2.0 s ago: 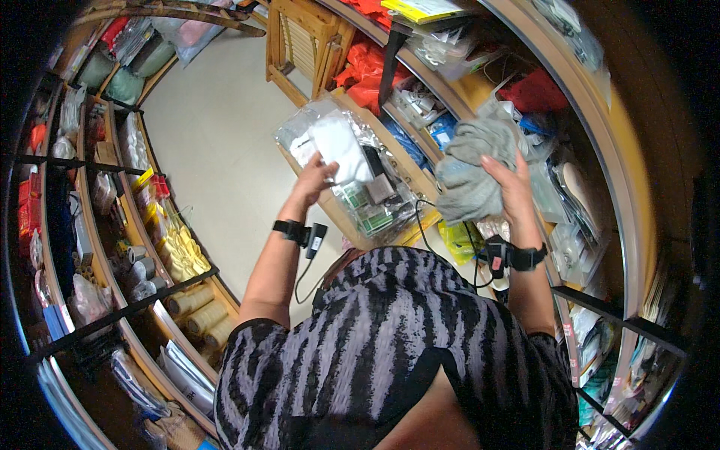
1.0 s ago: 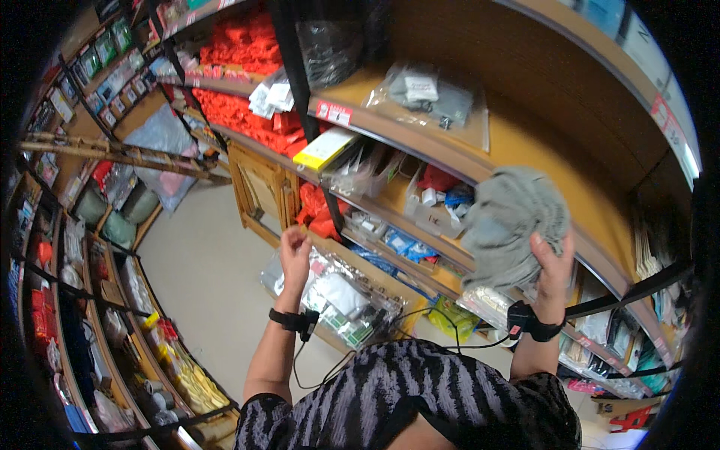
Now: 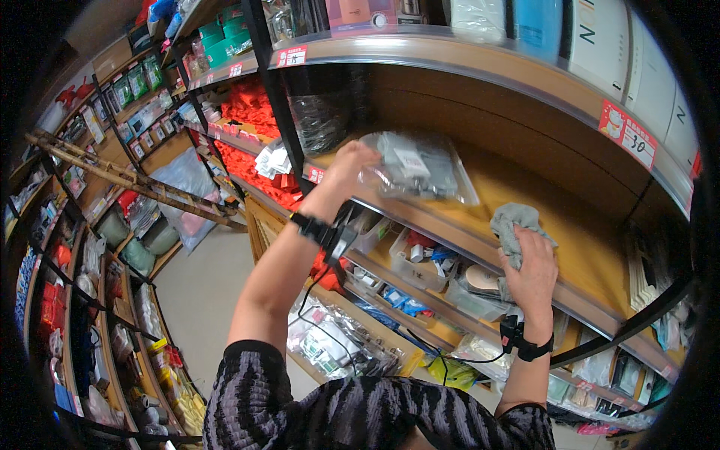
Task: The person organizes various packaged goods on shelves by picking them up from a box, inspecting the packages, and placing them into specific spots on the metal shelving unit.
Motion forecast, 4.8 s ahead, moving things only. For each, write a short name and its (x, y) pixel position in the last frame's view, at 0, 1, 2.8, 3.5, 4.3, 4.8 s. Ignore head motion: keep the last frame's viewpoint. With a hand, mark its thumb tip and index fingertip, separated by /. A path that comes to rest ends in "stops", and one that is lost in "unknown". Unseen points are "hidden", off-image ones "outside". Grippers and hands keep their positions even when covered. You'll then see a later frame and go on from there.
grey cleaning cloth: (516, 228) (519, 241) hidden (365, 235) (417, 261) (376, 262)
clear bag of grey and black socks: (416, 168) (403, 198) (397, 280) (344, 295) (338, 284) (303, 275)
left hand: (374, 153)/(374, 150) (376, 231)/(386, 212) (374, 305)/(355, 252) (318, 277)/(349, 264) (269, 257)/(309, 243) (283, 303)/(307, 282)
right hand: (508, 254)/(519, 230) (519, 243)/(533, 222) (414, 280)/(402, 256) (358, 249)/(363, 207) (401, 269)/(409, 256) (359, 281)/(381, 245)

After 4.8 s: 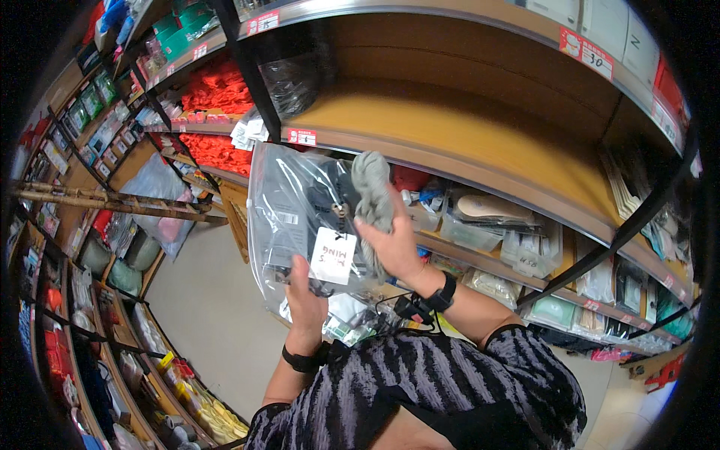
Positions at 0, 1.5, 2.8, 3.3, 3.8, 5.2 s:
grey cleaning cloth: (374, 200) (332, 105) (446, 100) (577, 168) (587, 186) (597, 221)
clear bag of grey and black socks: (306, 225) (236, 278) (245, 280) (274, 256) (259, 270) (270, 246)
left hand: (290, 261)/(307, 238) (221, 308)/(227, 290) (222, 309)/(231, 291) (244, 283)/(256, 267) (230, 296)/(242, 279) (228, 266)/(240, 255)
right hand: (360, 223)/(375, 183) (340, 129)/(322, 128) (422, 96)/(418, 91) (554, 137)/(556, 123) (570, 178)/(581, 176) (593, 229)/(607, 203)

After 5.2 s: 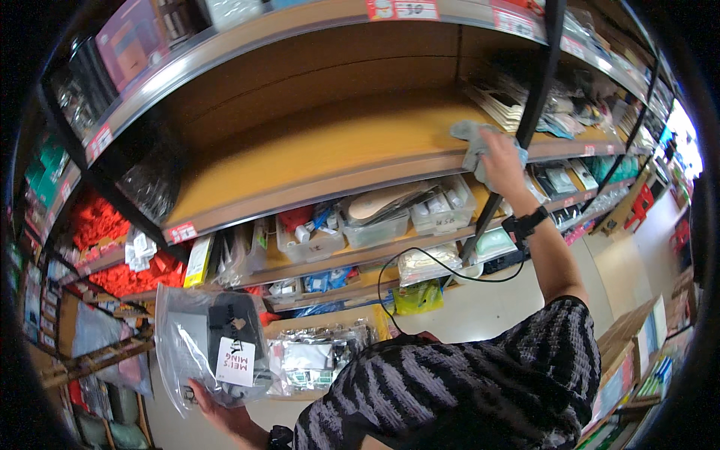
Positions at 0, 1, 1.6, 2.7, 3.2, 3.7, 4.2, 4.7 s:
grey cleaning cloth: (481, 150) (427, 273) (522, 241) (511, 196) (501, 225) (501, 225) hidden hidden
clear bag of grey and black socks: (212, 346) (231, 342) (269, 328) (306, 313) (289, 280) (302, 287) (238, 252) (190, 176)
left hand: (190, 384)/(194, 368) (196, 376)/(199, 363) (228, 355)/(234, 342) (287, 359)/(290, 341) (348, 321)/(282, 287) (242, 350)/(224, 320) (221, 311)/(215, 290) (178, 183)/(176, 186)
right hand: (483, 157)/(484, 128) (445, 254)/(434, 255) (538, 232)/(529, 221) (516, 190)/(516, 184) (356, 354)/(319, 292) (356, 269)/(330, 220) (283, 173)/(264, 185) (312, 172)/(311, 156)

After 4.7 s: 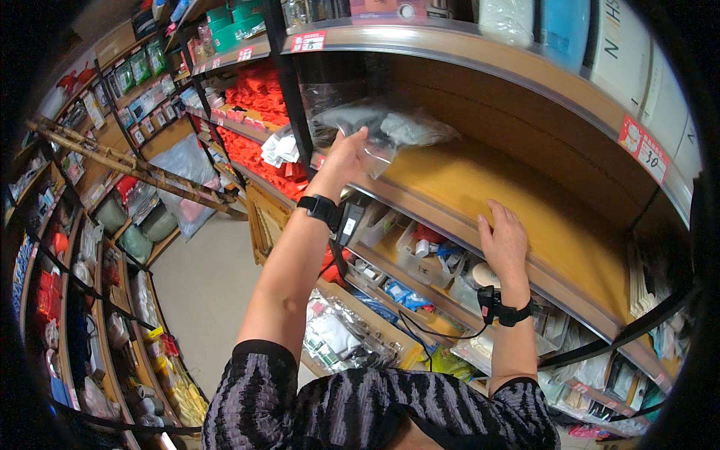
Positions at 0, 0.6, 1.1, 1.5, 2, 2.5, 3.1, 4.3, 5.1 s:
clear bag of grey and black socks: (380, 129) (391, 133) (392, 133) (395, 139) stops
left hand: (365, 127)/(361, 126) (408, 166)/(399, 134) (421, 168)/(404, 140) (360, 99)/(353, 71) (343, 73)/(343, 55) (323, 72)/(329, 53) (329, 111)/(340, 96) (337, 341)/(326, 347) (338, 341)/(337, 340)

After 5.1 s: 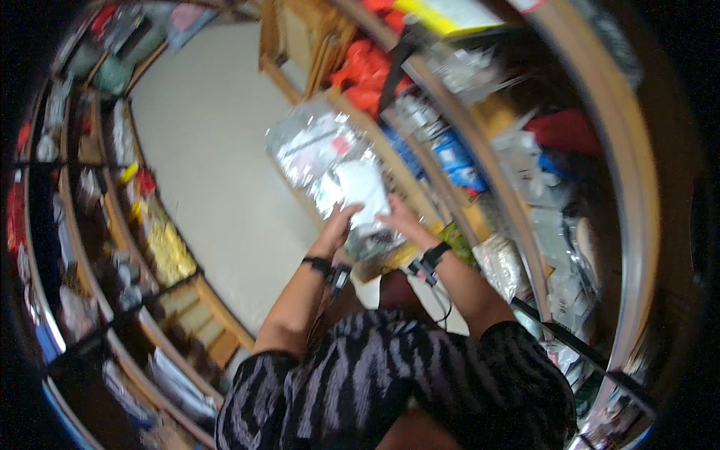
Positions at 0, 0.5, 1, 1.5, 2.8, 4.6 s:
pack of white socks: (362, 193) (396, 169) (571, 138) (645, 162) hidden hidden
left hand: (360, 207)/(357, 200) (382, 200)/(375, 160) (522, 201)/(490, 109) (565, 167)/(545, 104) unknown
right hand: (374, 216)/(378, 202) (416, 229)/(427, 167) (559, 195)/(572, 135) (647, 161)/(628, 114) (623, 179)/(633, 170) (634, 177)/(637, 178)

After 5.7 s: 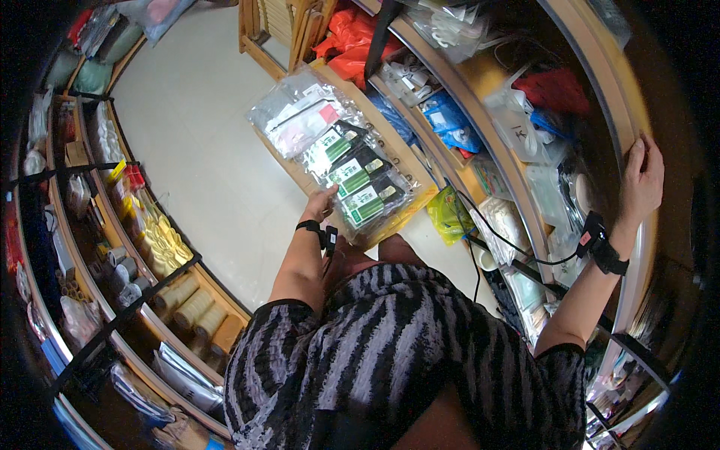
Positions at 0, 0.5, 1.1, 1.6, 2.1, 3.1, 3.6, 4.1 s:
bag of dark socks with green bamboo labels: (357, 178) (356, 176) (362, 179) (359, 180) (560, 218) (652, 146) (652, 143) (639, 94)
left hand: (338, 185)/(333, 194) (337, 186)/(337, 188) (345, 189)/(337, 182) (315, 192)/(314, 169) (372, 182)/(382, 130) (640, 94)/(617, 44) (617, 91)/(627, 44) (603, 54)/(613, 36)
right hand: (640, 141)/(645, 133) (640, 138)/(645, 130) (636, 140)/(640, 131) (602, 172)/(610, 157) (496, 219)/(472, 168) (672, 214)/(660, 187) (628, 200)/(651, 183) (637, 150)/(648, 135)

